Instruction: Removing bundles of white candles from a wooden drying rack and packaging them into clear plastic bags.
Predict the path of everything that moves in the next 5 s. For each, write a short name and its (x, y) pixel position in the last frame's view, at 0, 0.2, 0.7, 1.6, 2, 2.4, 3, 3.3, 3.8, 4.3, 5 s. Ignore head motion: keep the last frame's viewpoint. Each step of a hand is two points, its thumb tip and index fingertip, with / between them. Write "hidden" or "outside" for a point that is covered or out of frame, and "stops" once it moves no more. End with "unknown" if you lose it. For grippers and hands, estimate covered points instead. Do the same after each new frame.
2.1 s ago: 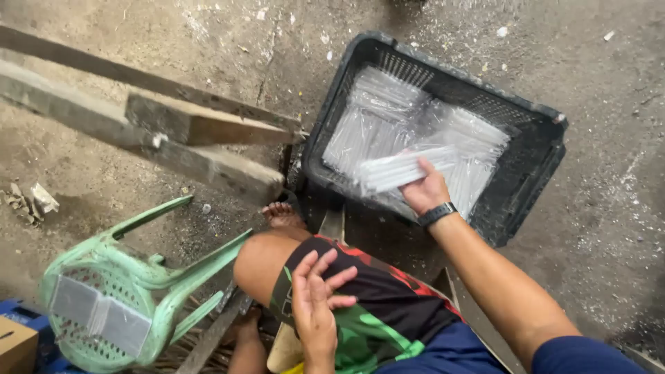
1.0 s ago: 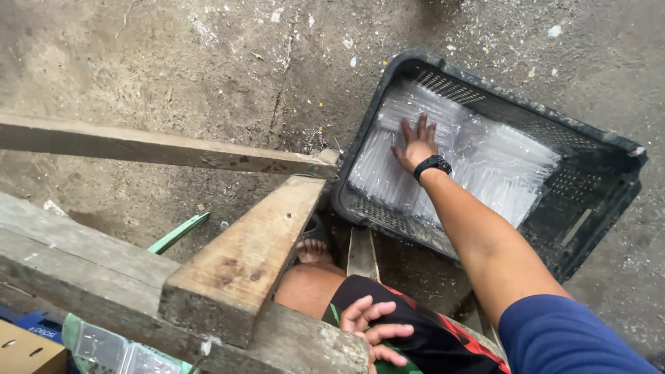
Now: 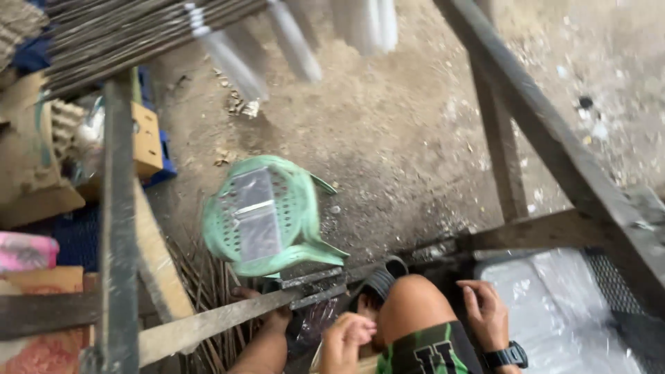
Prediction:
long wooden rod: hidden hidden (290, 1) (365, 216) (366, 198) (369, 168) (347, 214) (347, 225) stops
bundle of white candles: (237, 68) (237, 68) (237, 68) (316, 292) (327, 325) (171, 333) outside outside (321, 292) (330, 293) (341, 285)
bundle of white candles: (297, 47) (297, 47) (297, 47) hidden hidden (410, 311) (376, 300) (360, 295) stops
bundle of white candles: (382, 25) (382, 25) (382, 25) (556, 264) (493, 205) (565, 247) (522, 238) (511, 237) stops
clear plastic bag: hidden hidden hidden hidden hidden hidden hidden hidden hidden (261, 211) (249, 218)
left hand: (357, 325)/(371, 327) (331, 344)/(322, 336) (319, 308)/(318, 302) outside/(228, 288) outside outside outside outside (295, 340)/(296, 328) (294, 334)/(298, 323) (320, 321)/(318, 316)
right hand: (468, 289)/(461, 284) (383, 208)/(379, 200) (225, 73)/(209, 27) (294, 324)/(310, 301) (289, 345)/(308, 312) (303, 335)/(321, 300) (275, 361)/(273, 335) outside (273, 240)/(276, 236) (291, 225)/(294, 222) (245, 217)/(254, 215)

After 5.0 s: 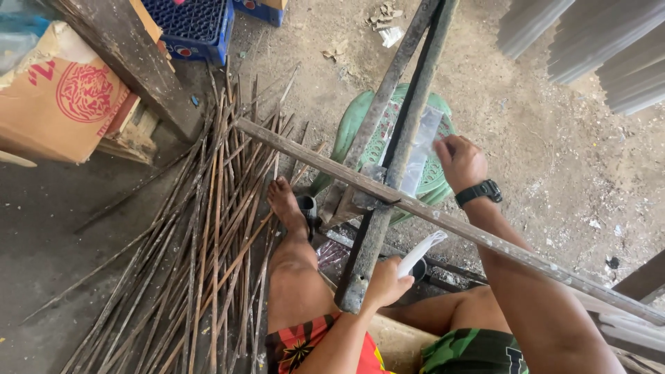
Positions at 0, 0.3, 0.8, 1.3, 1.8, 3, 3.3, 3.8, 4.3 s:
bundle of white candles: (415, 257) (416, 257) (404, 249) (444, 333) outside outside outside outside outside
clear plastic bag: (424, 145) (440, 137) (474, 176) (457, 331) outside (500, 373) (498, 367) (491, 352) (449, 326)
left hand: (415, 279)/(405, 271) (413, 278)/(404, 270) (411, 267)/(402, 265) (461, 361)/(450, 355) outside outside outside outside outside/(430, 369)
right hand: (436, 144)/(440, 148) (468, 116)/(459, 125) (489, 184)/(486, 192) (469, 361)/(470, 357) outside outside outside outside (456, 373)/(445, 360)

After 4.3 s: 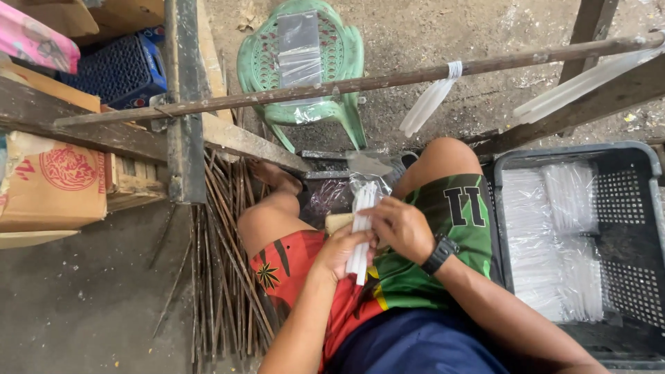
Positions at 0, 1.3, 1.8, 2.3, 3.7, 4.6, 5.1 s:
bundle of white candles: (362, 234) (422, 242) (486, 237) (547, 244) (625, 251) (555, 303) (586, 291)
clear plastic bag: (369, 187) (424, 240) (488, 236) (548, 246) (626, 253) (555, 303) (586, 291)
left hand: (375, 235)/(374, 229) (386, 264)/(405, 256) (415, 282)/(412, 265) (441, 260)/(437, 253) (532, 226)/(523, 219) (523, 223)/(521, 217) (551, 230)/(549, 224)
right hand: (372, 219)/(360, 213) (432, 218)/(405, 204) (463, 227)/(428, 204) (524, 241)/(500, 220) (583, 242)/(571, 218) (562, 300)/(547, 293) (570, 266)/(576, 264)

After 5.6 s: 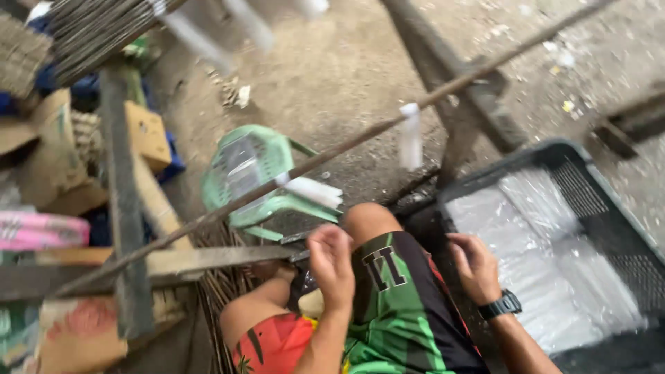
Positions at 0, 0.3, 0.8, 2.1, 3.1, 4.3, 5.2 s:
long wooden rod: (327, 156) (327, 156) (307, 144) (302, 170) stops
bundle of white candles: (314, 192) (318, 189) (262, 252) (304, 281) (281, 250) (314, 292) (334, 340)
clear plastic bag: hidden hidden hidden (197, 211) (265, 222) (306, 297) (283, 307)
left hand: (340, 236)/(335, 232) (330, 210)/(309, 181) (225, 262)/(235, 259) (284, 291)/(291, 288) (264, 265)/(271, 266) (314, 314)/(311, 311) (329, 360)/(329, 359)
right hand: (454, 247)/(449, 238) (340, 199)/(331, 174) (331, 149)/(324, 146) (256, 254)/(254, 257) (283, 207)/(293, 210) (325, 312)/(327, 297) (307, 310)/(294, 304)

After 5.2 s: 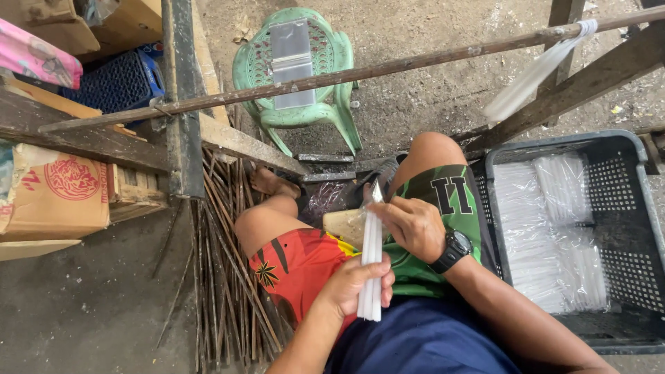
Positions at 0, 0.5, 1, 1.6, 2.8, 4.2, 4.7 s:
bundle of white candles: (372, 255) (374, 219) (358, 212) (418, 208) (446, 204) (544, 291) (546, 281)
clear plastic bag: (374, 203) (384, 192) (360, 210) (420, 211) (445, 211) (544, 291) (546, 281)
left hand: (389, 268)/(385, 268) (354, 211)/(373, 221) (343, 216)/(342, 204) (401, 269)/(390, 234) (413, 248)/(409, 241) (428, 196)/(425, 185) (419, 185)/(417, 193)
right hand: (385, 215)/(370, 205) (373, 203)/(374, 205) (392, 210)/(382, 200) (429, 189)/(390, 186) (448, 201)/(425, 182) (547, 279)/(545, 276) (570, 260)/(577, 262)

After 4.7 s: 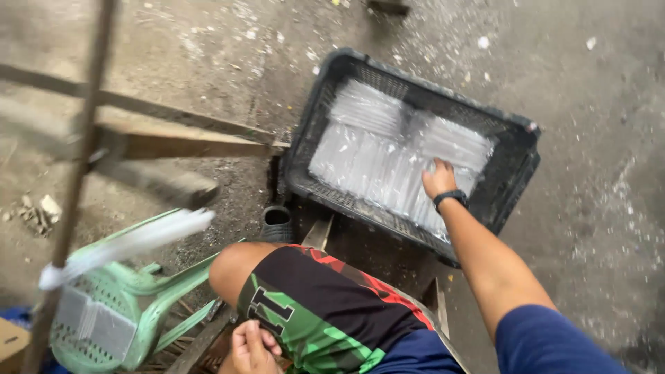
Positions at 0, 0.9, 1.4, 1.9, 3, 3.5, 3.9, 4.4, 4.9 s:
long wooden rod: (75, 177) (30, 361) outside outside hidden hidden hidden hidden hidden
bundle of white candles: (135, 241) (155, 256) (235, 275) (301, 291) (199, 373) (193, 354) (194, 358) (192, 356) (187, 357)
clear plastic bag: hidden hidden hidden hidden (93, 346) (93, 346) (72, 358) (49, 356) (51, 351)
left hand: (249, 325)/(257, 326) outside outside outside outside outside/(196, 373) outside outside/(194, 373) outside
right hand: (426, 170)/(436, 158) (48, 262)/(61, 270) unknown

